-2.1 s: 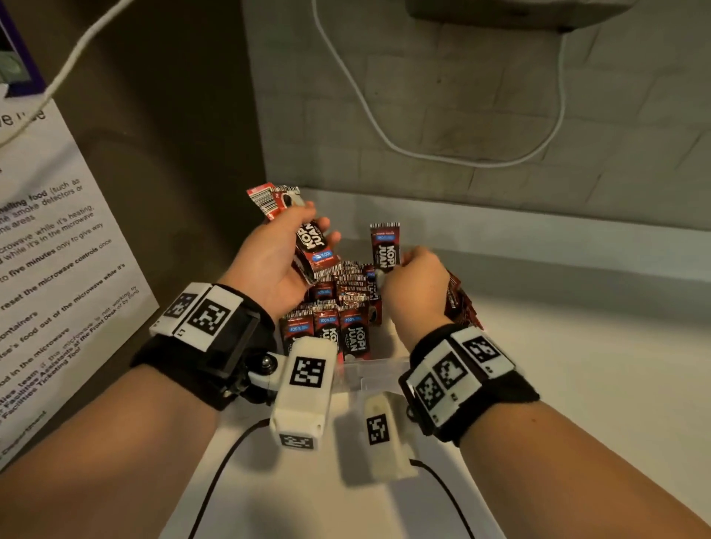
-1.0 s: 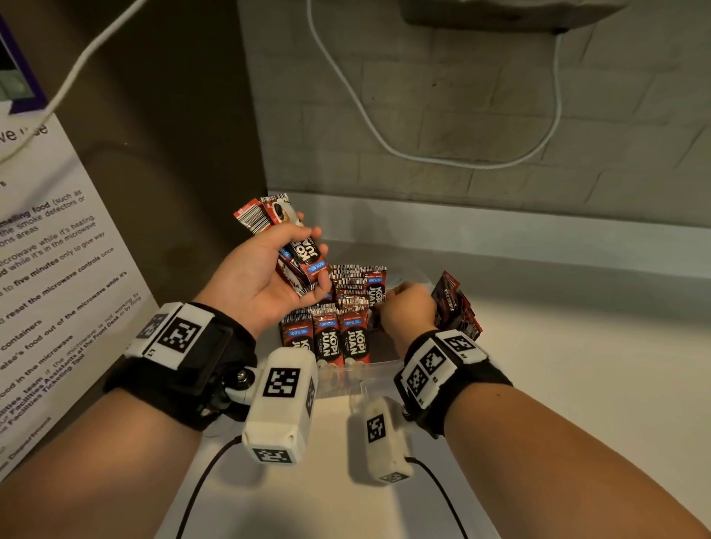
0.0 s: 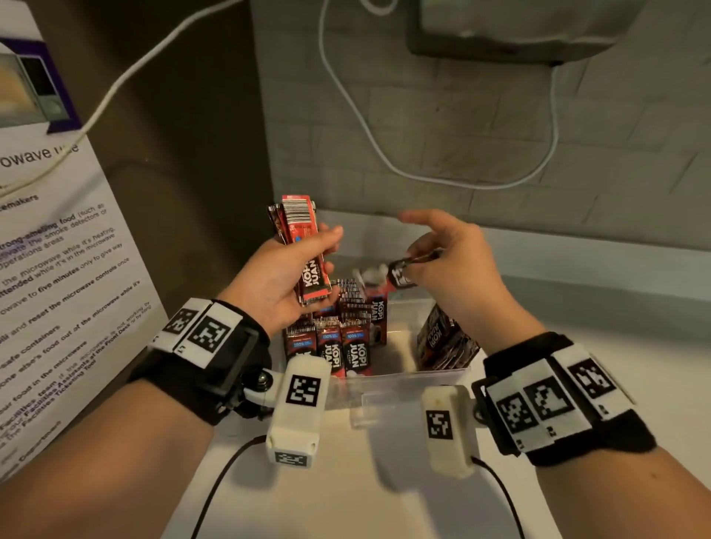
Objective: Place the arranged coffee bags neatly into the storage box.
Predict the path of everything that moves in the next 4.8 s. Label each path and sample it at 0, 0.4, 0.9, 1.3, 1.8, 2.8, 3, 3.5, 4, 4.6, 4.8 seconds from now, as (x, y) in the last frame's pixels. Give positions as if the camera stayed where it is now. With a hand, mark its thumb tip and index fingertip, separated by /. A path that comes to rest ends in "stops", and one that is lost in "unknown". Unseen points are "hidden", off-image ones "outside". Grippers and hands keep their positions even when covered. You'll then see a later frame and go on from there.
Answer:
bunch of red coffee sachets: (303, 250) (332, 267) (296, 259) (284, 260) (287, 260) (291, 256) (295, 259) (310, 265) (340, 270) (330, 270) (329, 268)
red Kopi Juan coffee sachet: (394, 272) (377, 269) (393, 291) (381, 311) (376, 311) (375, 313) (375, 312) (376, 320) stops
red Kopi Juan coffee sachet: hidden hidden hidden hidden hidden hidden hidden hidden (348, 263) (385, 236) (381, 259)
left hand: (345, 231)/(335, 234) (375, 262)/(369, 249) (312, 220)/(313, 239) (313, 230)/(308, 247) (315, 231)/(310, 245) (320, 228)/(317, 241) (324, 232)/(320, 246) (331, 250)/(330, 245) (363, 263)/(369, 259) (359, 241)/(364, 258) (361, 235)/(367, 251)
right hand: (405, 268)/(393, 218) (376, 253)/(402, 218) (406, 304)/(397, 302) (396, 318)/(396, 316) (397, 319)/(394, 324) (394, 339)/(393, 341) (400, 342)/(396, 344) (403, 340)/(406, 346) (377, 253)/(378, 269) (380, 258)/(380, 239) (384, 263)/(376, 242)

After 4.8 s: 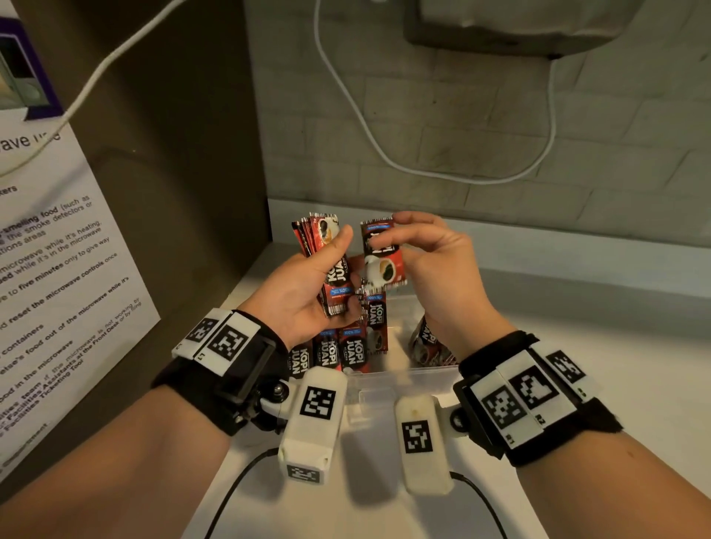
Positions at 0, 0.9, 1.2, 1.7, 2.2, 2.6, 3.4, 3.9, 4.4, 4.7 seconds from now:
bunch of red coffee sachets: (327, 263) (332, 259) (294, 246) (290, 246) (291, 248) (294, 255) (314, 257) (328, 269) (327, 262) (338, 271)
red Kopi Juan coffee sachet: (382, 256) (372, 277) (389, 294) (381, 312) (377, 310) (377, 310) (376, 317) stops
red Kopi Juan coffee sachet: hidden hidden hidden hidden hidden hidden hidden (359, 255) (392, 257) (386, 245)
left hand: (359, 230)/(365, 247) (371, 245)/(364, 249) (326, 219)/(320, 224) (323, 220)/(318, 224) (328, 225)/(321, 227) (330, 228)/(319, 232) (331, 250)/(336, 246) (363, 257)/(365, 251) (370, 257)/(367, 247) (377, 262)/(374, 252)
right hand: (382, 258)/(375, 238) (376, 280)/(374, 277) (404, 305)/(393, 305) (395, 315)/(393, 311) (384, 321)/(392, 304) (383, 321)/(392, 307) (386, 316)/(390, 322) (361, 282)/(371, 277) (401, 254)/(402, 251) (377, 257)/(375, 248)

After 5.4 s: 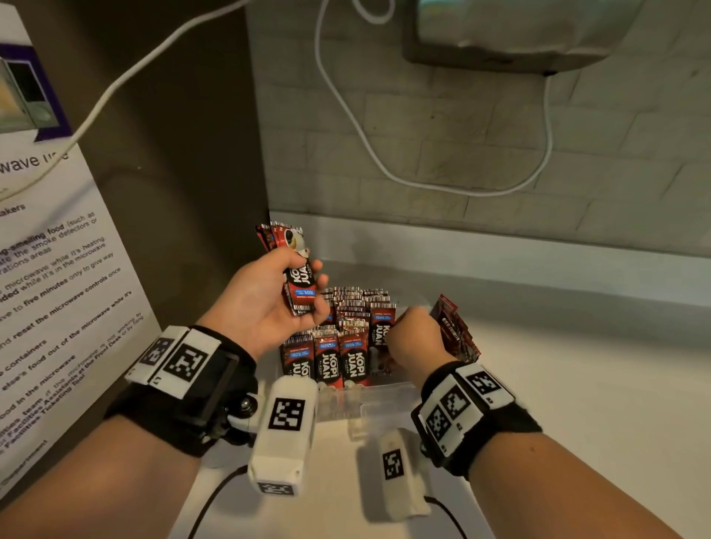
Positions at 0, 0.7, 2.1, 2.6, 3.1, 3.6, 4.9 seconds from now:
bunch of red coffee sachets: (292, 268) (310, 277) (331, 275) (314, 274) (306, 278) (317, 282) (331, 286)
red Kopi Juan coffee sachet: hidden hidden (386, 275) (404, 272) (382, 331) (381, 336) (386, 353)
left hand: (311, 262)/(317, 260) (327, 273)/(333, 273) (376, 274)/(357, 265) (346, 247)/(336, 253) (336, 266)/(328, 262) (329, 284)/(342, 270) (371, 290)/(373, 274)
right hand: (391, 331)/(390, 330) (391, 330)/(396, 317) (395, 263)/(410, 237) (401, 277)/(401, 276) (401, 331)/(399, 325) (397, 337)/(395, 338) (389, 275)/(391, 273)

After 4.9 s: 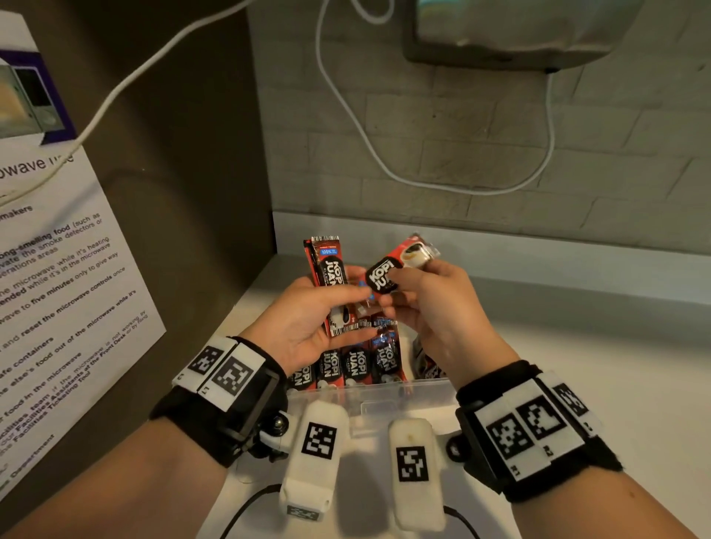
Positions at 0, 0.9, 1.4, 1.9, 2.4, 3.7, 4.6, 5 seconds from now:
bunch of red coffee sachets: (331, 284) (305, 270) (306, 279) (321, 277) (329, 265) (367, 303) hidden hidden
red Kopi Juan coffee sachet: (390, 270) (383, 337) (386, 346) (396, 351) hidden hidden hidden hidden
red Kopi Juan coffee sachet: hidden hidden (339, 278) (400, 271) (389, 338) (393, 349) (380, 343) (378, 335)
left hand: (371, 289)/(373, 273) (323, 264)/(334, 257) (342, 283)/(340, 273) (334, 266)/(355, 268) (330, 272)/(336, 258) (354, 285)/(382, 260) (366, 334)/(379, 285) (358, 344)/(365, 282)
right hand: (389, 274)/(391, 272) (402, 330)/(397, 331) (398, 330)/(400, 327) (405, 274)/(405, 274) (409, 327)/(404, 330) (388, 330)/(392, 339) (388, 361)/(384, 355) (382, 347)/(379, 348)

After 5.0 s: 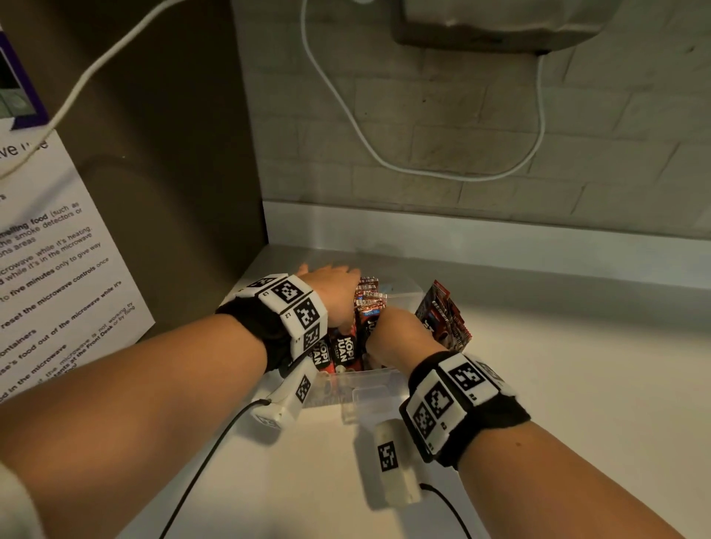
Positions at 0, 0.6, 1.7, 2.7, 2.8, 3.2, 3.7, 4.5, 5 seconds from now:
bunch of red coffee sachets: (443, 317) (443, 317) (443, 317) (422, 330) (422, 329) (443, 305) (409, 206) (355, 263) (348, 260)
left hand: (349, 332)/(356, 270) (354, 317)/(358, 288) (337, 288)/(356, 256) (397, 302)/(402, 266) (396, 299)/(402, 265) (384, 282)/(388, 255) (439, 235)/(446, 253) (379, 246)/(397, 243) (364, 236)/(381, 234)
right hand: (374, 334)/(371, 335) (367, 331)/(371, 317) (376, 323)/(376, 314) (422, 308)/(427, 290) (422, 308)/(428, 290) (442, 280)/(452, 253) (431, 190)/(463, 174) (383, 231)/(403, 258) (393, 258)/(392, 251)

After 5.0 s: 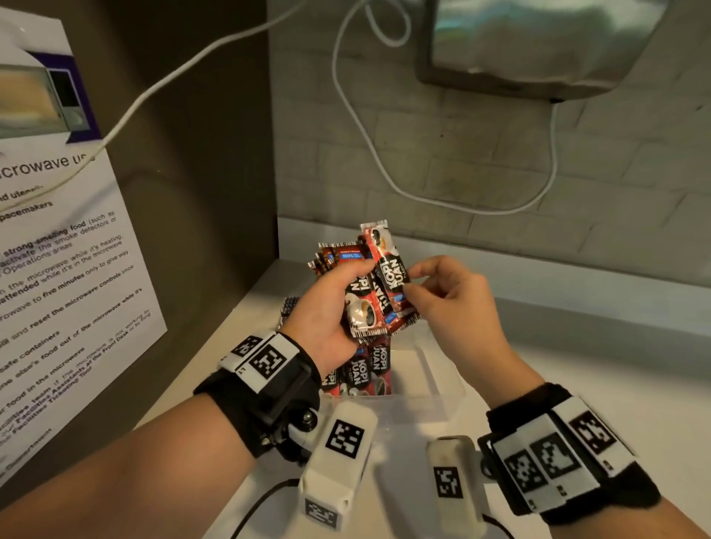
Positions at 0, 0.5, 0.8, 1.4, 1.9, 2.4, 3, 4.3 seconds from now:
bunch of red coffee sachets: (368, 287) (368, 284) (364, 282) (372, 296) (367, 306) (361, 297) (357, 273) (307, 287)
red Kopi Juan coffee sachet: hidden hidden hidden (389, 283) (392, 293) (427, 281) (408, 336) (420, 333)
left hand: (381, 262)/(398, 261) (395, 264)/(403, 269) (396, 246)/(403, 263) (374, 264)/(403, 281) (394, 288)/(406, 291) (389, 299)/(395, 291) (384, 288)/(385, 269) (332, 272)/(340, 270)
right hand: (406, 285)/(407, 279) (388, 286)/(382, 280) (347, 316)/(377, 289) (376, 292)/(402, 293) (382, 301)/(387, 247) (443, 265)/(445, 251) (398, 327)/(396, 305) (429, 314)/(430, 309)

